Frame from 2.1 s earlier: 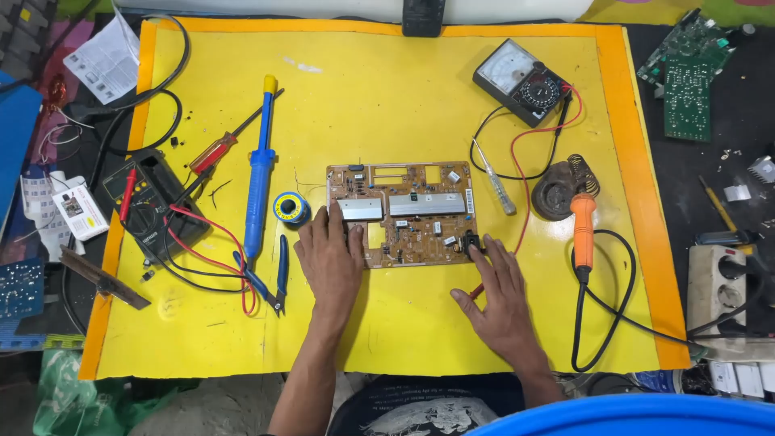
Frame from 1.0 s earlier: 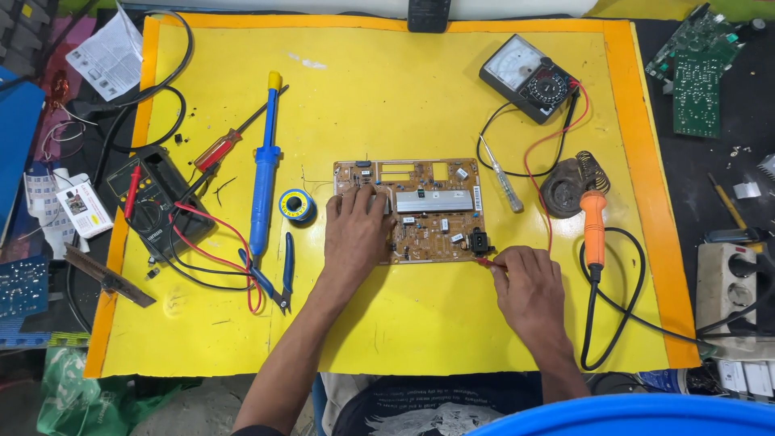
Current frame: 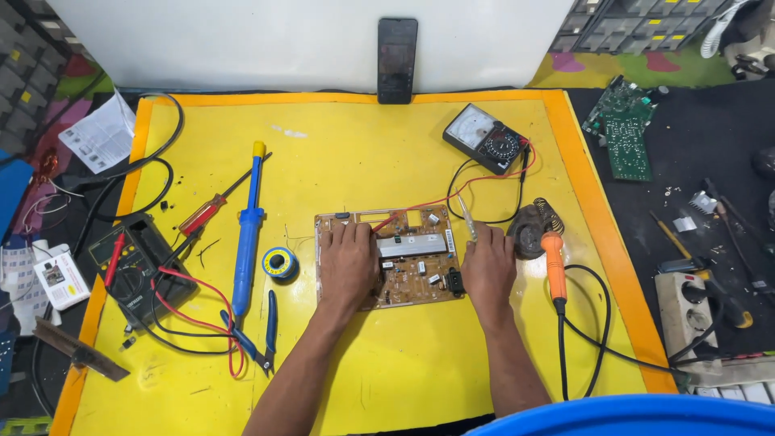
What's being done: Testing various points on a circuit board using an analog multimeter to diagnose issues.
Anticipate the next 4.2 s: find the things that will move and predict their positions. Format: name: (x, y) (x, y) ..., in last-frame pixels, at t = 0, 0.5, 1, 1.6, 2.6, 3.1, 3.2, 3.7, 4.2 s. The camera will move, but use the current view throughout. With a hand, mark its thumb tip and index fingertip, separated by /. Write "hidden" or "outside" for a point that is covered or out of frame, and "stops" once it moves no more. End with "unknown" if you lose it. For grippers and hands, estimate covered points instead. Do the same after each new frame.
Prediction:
red test probe with lead: (380, 225) (353, 198) (353, 201) (368, 204) (385, 208) stops
clear-handled tester screwdriver: (469, 222) (454, 233) (450, 222) (440, 232) (447, 239) stops
left hand: (373, 236)/(367, 235) (358, 215)/(363, 215) (374, 211)/(374, 207) (387, 218)/(385, 212) (398, 224)/(396, 219) stops
right hand: (473, 244)/(476, 227) (459, 247)/(455, 220) (439, 219)/(434, 206) (412, 222)/(415, 219) (422, 234)/(422, 232) stops

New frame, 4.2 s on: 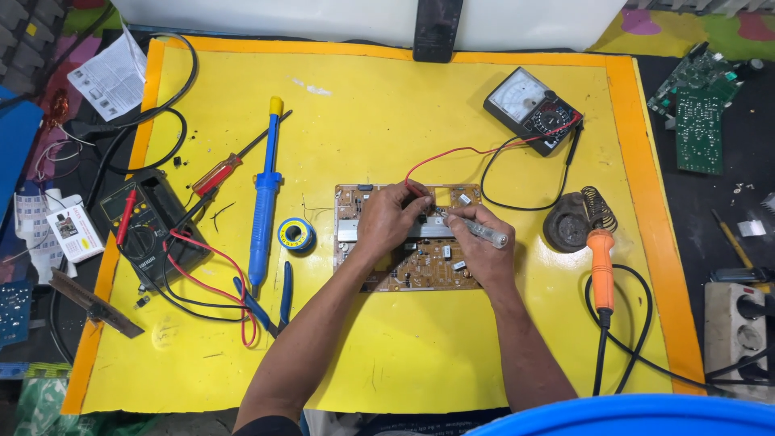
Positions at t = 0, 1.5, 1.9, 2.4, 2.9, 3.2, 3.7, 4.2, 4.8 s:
red test probe with lead: (417, 190) (426, 191) (427, 192) (428, 192) (430, 192) (425, 191) (401, 173) (399, 175) (407, 176)
black test probe with lead: (574, 144) (574, 144) (574, 144) (574, 144) (574, 144) (574, 144) (574, 144) (505, 195) (500, 203)
clear-handled tester screwdriver: (478, 229) (489, 224) (490, 224) (488, 225) (486, 226) (502, 231) (511, 228) stops
left hand: (424, 203)/(428, 199) (433, 201)/(434, 201) (432, 203)/(434, 202) (432, 203)/(434, 201) (435, 202)/(434, 203) (432, 203)/(431, 203) (416, 185)/(417, 184) (412, 187)/(414, 189) (419, 193)/(422, 196)
right hand: (452, 217)/(449, 215) (464, 216)/(460, 214) (462, 216)/(459, 215) (464, 219)/(461, 216) (464, 218)/(459, 217) (483, 207)/(481, 201) (517, 223)/(519, 200) (446, 225)/(450, 215) (460, 221)/(457, 219)

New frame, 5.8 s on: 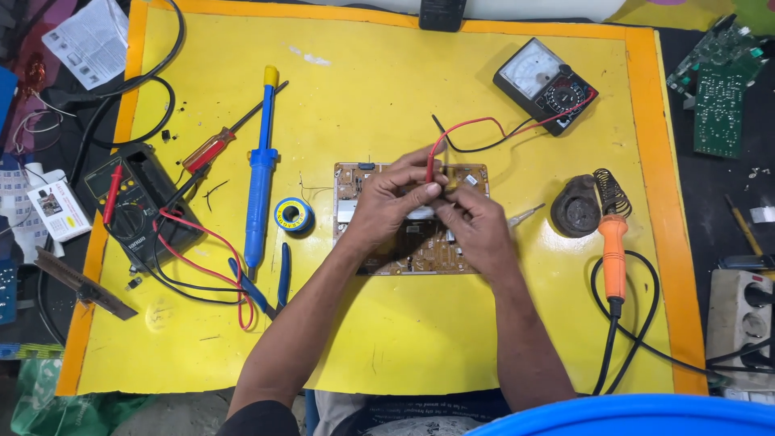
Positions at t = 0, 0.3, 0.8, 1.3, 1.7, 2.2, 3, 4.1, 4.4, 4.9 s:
red test probe with lead: (431, 173) (397, 153) (410, 171) (406, 174) (406, 174) (414, 178) (418, 182) (416, 181) (416, 180) (399, 181)
black test probe with lead: (448, 179) (488, 179) (474, 191) (474, 193) (474, 193) (485, 190) (482, 191) (482, 192) (485, 191) (536, 127)
left hand: (444, 189)/(449, 175) (410, 165)/(410, 162) (421, 182)/(423, 177) (419, 185)/(421, 182) (418, 184)/(422, 182) (426, 184)/(431, 180) (427, 187)/(434, 178) (426, 187)/(434, 178) (426, 183)/(432, 177) (423, 189)/(427, 187)
right hand: (432, 201)/(431, 206) (463, 181)/(460, 183) (450, 191)/(448, 190) (448, 188)/(445, 190) (449, 190)/(445, 192) (463, 186)/(458, 188) (460, 190)/(456, 191) (464, 188)/(458, 185) (465, 189)/(460, 186) (514, 121)/(519, 135)

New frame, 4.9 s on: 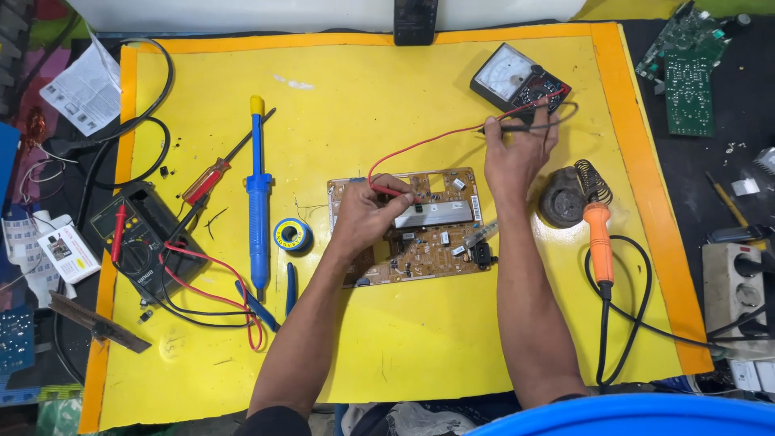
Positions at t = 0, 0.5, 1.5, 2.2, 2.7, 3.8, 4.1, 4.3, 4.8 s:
black analog multimeter: (518, 85) (498, 111) (492, 118) (508, 128) stops
red test probe with lead: (387, 191) (315, 178) (365, 173) (384, 184) (410, 197) (413, 200) (412, 198) (410, 198) (416, 201)
black test probe with lead: (512, 127) (484, 141) (470, 155) (495, 199) (478, 193) stops
left hand: (411, 197)/(415, 195) (334, 171)/(354, 155) (375, 164)/(397, 176) (412, 179)/(414, 181) (425, 195)/(426, 190) (425, 197)/(430, 192) stops
right hand: (492, 123)/(498, 136) (462, 139)/(465, 148) (449, 153)/(453, 153) (469, 193)/(471, 184) (453, 188)/(451, 192) (451, 184)/(449, 192) (453, 187)/(452, 191) (459, 183)/(456, 191) (458, 182)/(454, 190)

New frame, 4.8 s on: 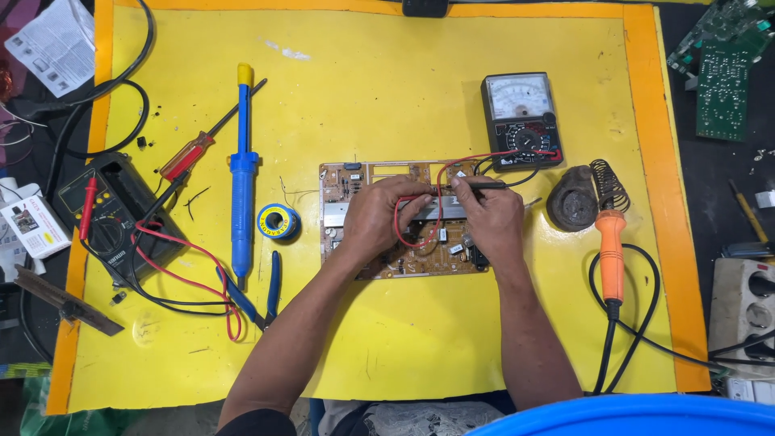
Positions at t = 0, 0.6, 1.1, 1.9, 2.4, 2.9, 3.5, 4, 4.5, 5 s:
red test probe with lead: (412, 197) (414, 201) (411, 198) (396, 183) (399, 184) (401, 187) (403, 188) (400, 184) stops
left hand: (428, 195)/(434, 189) (428, 198)/(434, 192) (425, 198)/(432, 190) (418, 184)/(418, 187) (417, 181)/(413, 180) (420, 183)/(417, 183) (420, 185)/(418, 182) (417, 181)/(415, 180) stops
right hand: (460, 179)/(454, 186) (449, 183)/(453, 188) (451, 182)/(452, 188) (454, 190)/(452, 189) (443, 181)/(444, 183) (440, 180)/(444, 182) (441, 178)/(443, 184) (444, 177)/(442, 180) (439, 180)/(438, 187) (439, 181)/(438, 187)

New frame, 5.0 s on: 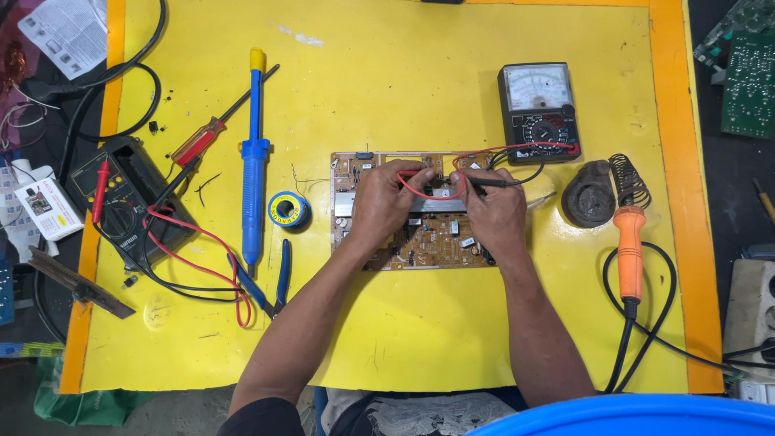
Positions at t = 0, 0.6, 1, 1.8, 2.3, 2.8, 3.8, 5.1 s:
red test probe with lead: (409, 173) (379, 157) (375, 154) (361, 151) stops
black test probe with lead: (486, 182) (475, 185) (475, 183) (455, 190) (431, 185) (430, 189) (429, 191) (438, 200)
left hand: (431, 168)/(428, 170) (399, 148)/(402, 160) (395, 147)/(399, 161) (386, 150)/(389, 165) (376, 154)/(378, 164) (380, 157)/(382, 165) (380, 153)/(380, 164) (373, 159)/(375, 172)
right hand: (454, 171)/(453, 178) (446, 176)/(441, 173) (445, 175)/(442, 173) (425, 183)/(423, 179) (404, 181)/(404, 173) (408, 181)/(405, 173) (406, 184)/(404, 175) (412, 188)/(405, 176)

